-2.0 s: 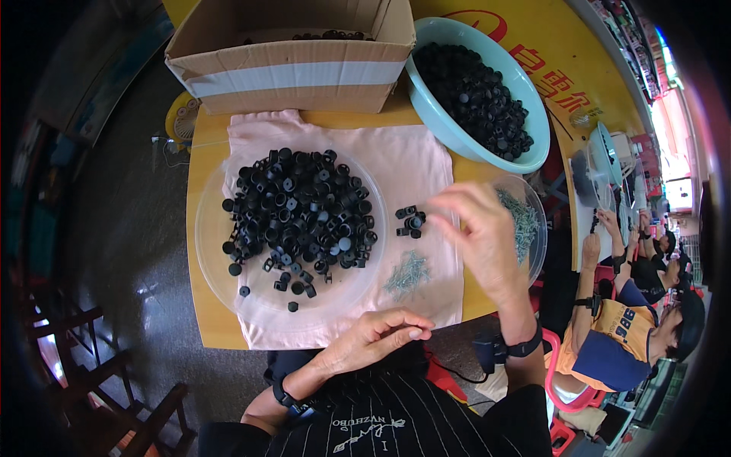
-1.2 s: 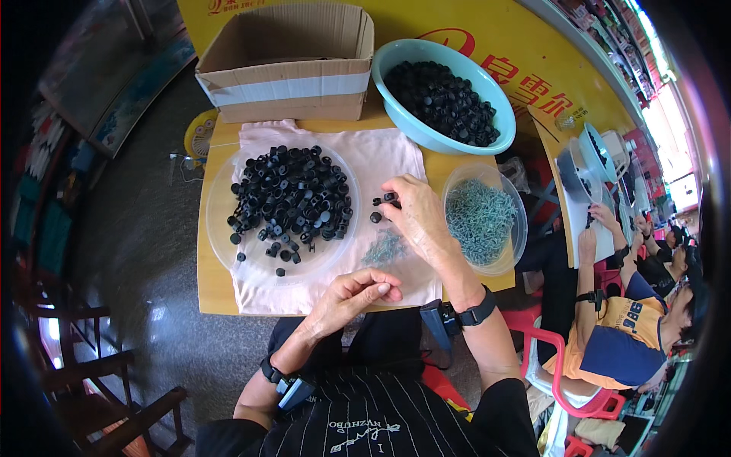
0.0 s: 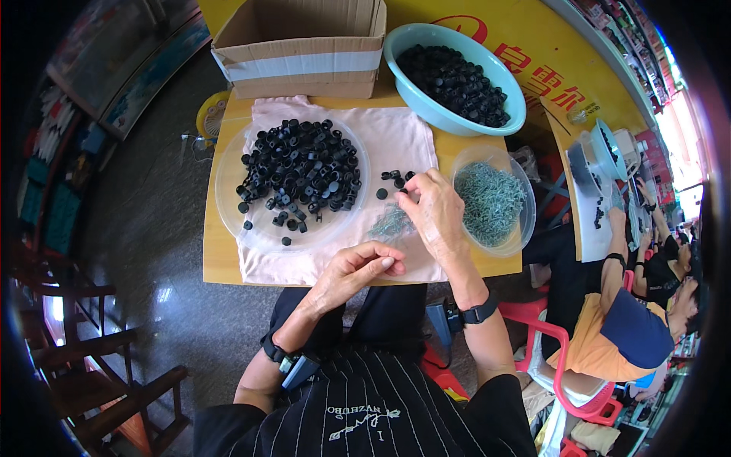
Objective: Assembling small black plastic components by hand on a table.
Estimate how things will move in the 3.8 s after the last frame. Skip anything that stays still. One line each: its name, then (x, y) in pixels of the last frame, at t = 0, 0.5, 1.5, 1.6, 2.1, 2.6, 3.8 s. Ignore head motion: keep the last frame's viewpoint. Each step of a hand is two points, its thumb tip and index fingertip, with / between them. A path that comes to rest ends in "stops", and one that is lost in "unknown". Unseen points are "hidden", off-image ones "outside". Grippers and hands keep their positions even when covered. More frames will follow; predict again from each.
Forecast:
small black plastic plug: (404, 191) (420, 244) (432, 262) (433, 264) (424, 269) (424, 262) (440, 263)
black plastic cap: hidden (420, 203) (420, 203) (420, 203) (420, 203) (420, 203) (427, 255)
left hand: (387, 260)/(401, 257) (393, 253)/(399, 245) (408, 265)/(410, 257) (411, 268)/(412, 257) (405, 282)/(411, 270) (409, 277)/(420, 265) (413, 266)/(418, 248)
right hand: (402, 198)/(412, 192) (424, 253)/(422, 240) (439, 268)/(434, 252) (441, 268)/(436, 253) (434, 272)/(429, 261) (431, 267)/(424, 255) (443, 274)/(442, 254)

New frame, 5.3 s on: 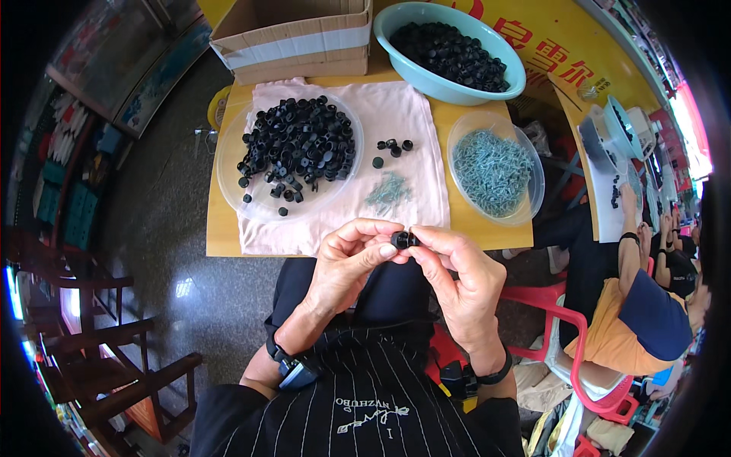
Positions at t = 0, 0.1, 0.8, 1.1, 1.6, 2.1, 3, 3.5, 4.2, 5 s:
small black plastic plug: (410, 239) (411, 239) (414, 233) (411, 229) (412, 230) (462, 114) hidden hidden hidden hidden
black plastic cap: (400, 240) (401, 240) (407, 236) (406, 231) (408, 230) (460, 114) hidden hidden hidden hidden
small black plastic plug: (382, 145) (382, 145) (382, 145) (382, 145) (382, 145) (382, 145) (389, 157) (402, 186) (417, 224) (422, 224)
left hand: (386, 250)/(393, 226) (387, 251)/(393, 227) (397, 250)/(398, 229) (398, 246)/(399, 226) (403, 245)/(401, 230) (386, 230)/(389, 220) (387, 236)/(392, 227) (399, 252)/(404, 233) (385, 220)/(389, 210) (385, 212)/(387, 210)
right hand: (418, 254)/(421, 228) (420, 253)/(421, 228) (422, 244)/(420, 221) (412, 246)/(416, 217) (416, 239)/(418, 217) (461, 123)/(468, 112) (397, 163)/(399, 155) (411, 244)/(407, 241) (427, 236)/(427, 230) (425, 233)/(428, 223)

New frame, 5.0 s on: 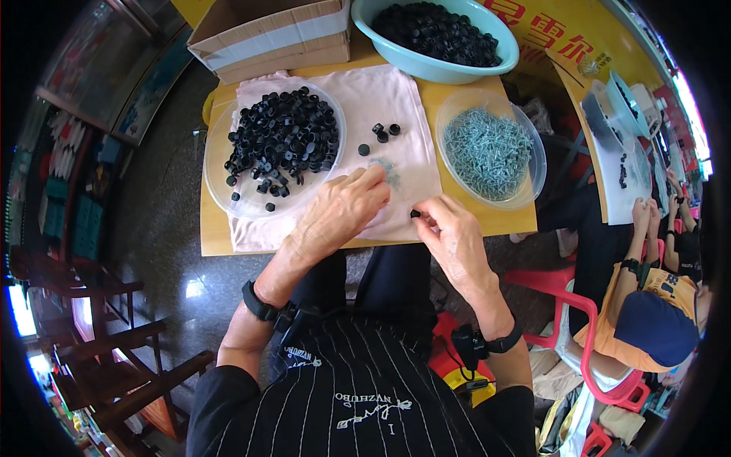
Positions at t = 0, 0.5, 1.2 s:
left hand: (375, 204)/(376, 201) (401, 214)/(402, 207) (399, 237)/(403, 222)
right hand: (419, 223)/(421, 212) (431, 212)/(421, 201) (419, 229)/(414, 215)

